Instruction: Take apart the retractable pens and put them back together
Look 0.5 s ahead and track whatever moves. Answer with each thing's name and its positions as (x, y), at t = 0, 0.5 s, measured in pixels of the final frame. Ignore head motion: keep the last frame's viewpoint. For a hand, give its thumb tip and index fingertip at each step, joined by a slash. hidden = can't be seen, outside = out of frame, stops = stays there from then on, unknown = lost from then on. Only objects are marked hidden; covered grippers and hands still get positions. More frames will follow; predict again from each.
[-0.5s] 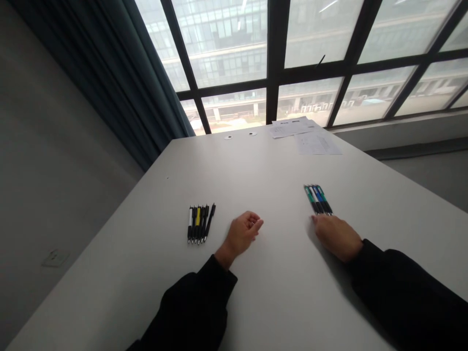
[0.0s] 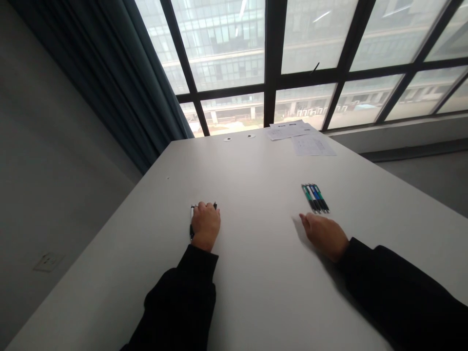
black retractable pen: (214, 208) (237, 214)
left hand: (219, 209)/(213, 203) (241, 221)/(235, 212)
right hand: (301, 217)/(308, 226) (280, 238)/(288, 242)

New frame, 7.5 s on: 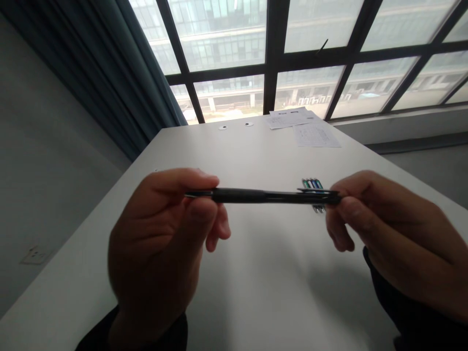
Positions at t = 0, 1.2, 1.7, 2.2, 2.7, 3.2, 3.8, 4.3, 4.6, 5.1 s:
black retractable pen: (267, 196) (274, 223) (276, 223) (275, 227) (277, 223) (275, 215) (257, 208) (249, 208) (254, 214) (263, 225)
silver pen tip cone: (200, 193) (297, 220) (291, 221) (288, 226) (291, 221) (286, 217) (278, 221) (267, 237) hidden hidden
left hand: (216, 201)/(218, 179) (281, 235)/(275, 216) (279, 234)/(278, 221) (285, 239)/(270, 229) (281, 234)/(275, 221) (273, 224)/(275, 211) (252, 210)/(253, 215) (242, 214)/(245, 212) (259, 220)/(262, 220) (271, 229)/(262, 229)
right hand: (338, 203)/(336, 214) (288, 230)/(289, 219) (291, 228)/(289, 221) (294, 233)/(290, 234) (291, 231)/(287, 228) (292, 221)/(282, 213) (281, 225)/(276, 227) (271, 240)/(269, 246) (271, 223)/(266, 213) (281, 228)/(271, 220)

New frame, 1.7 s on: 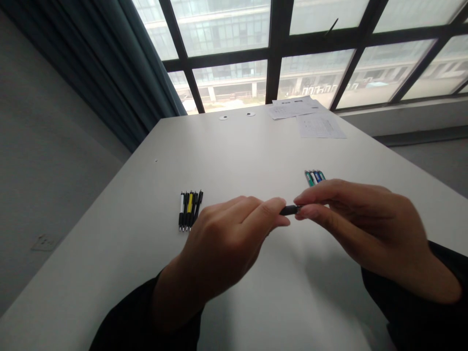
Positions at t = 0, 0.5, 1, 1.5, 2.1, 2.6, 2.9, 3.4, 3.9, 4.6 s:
black retractable pen: (284, 211) (282, 215) (284, 210) (282, 202) (263, 195) (253, 196) (259, 201) (269, 213) (272, 216) (275, 207)
silver pen tip cone: (299, 209) (297, 214) (300, 207) (293, 199) (282, 208) (269, 227) hidden hidden hidden hidden
small metal pen spring: hidden hidden hidden hidden hidden hidden hidden (278, 210) (278, 215) (290, 207)
left hand: (287, 221)/(285, 208) (294, 227)/(276, 217) (289, 222)/(282, 209) (280, 212)/(283, 198) (258, 197)/(258, 203) (246, 201)/(249, 200) (265, 207)/(268, 207) (278, 216)/(268, 216) (280, 222)/(270, 215) (275, 213)/(271, 214)
right hand: (300, 215)/(299, 207) (303, 221)/(300, 221) (299, 219)/(295, 215) (301, 208)/(292, 199) (287, 214)/(281, 216) (274, 230)/(272, 236) (277, 211)/(271, 201) (289, 216)/(279, 207) (282, 224)/(279, 219) (290, 220)/(292, 209)

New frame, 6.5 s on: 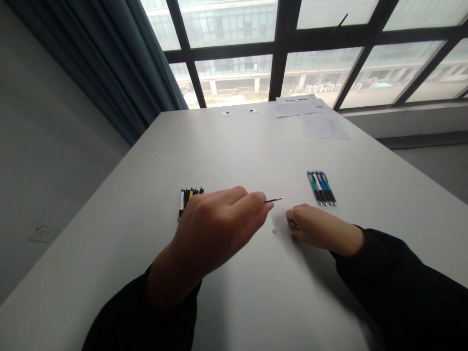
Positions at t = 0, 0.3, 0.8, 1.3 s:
right hand: (295, 235)/(295, 232) (295, 234)/(292, 234) (292, 234)/(289, 235) (286, 238)/(285, 232)

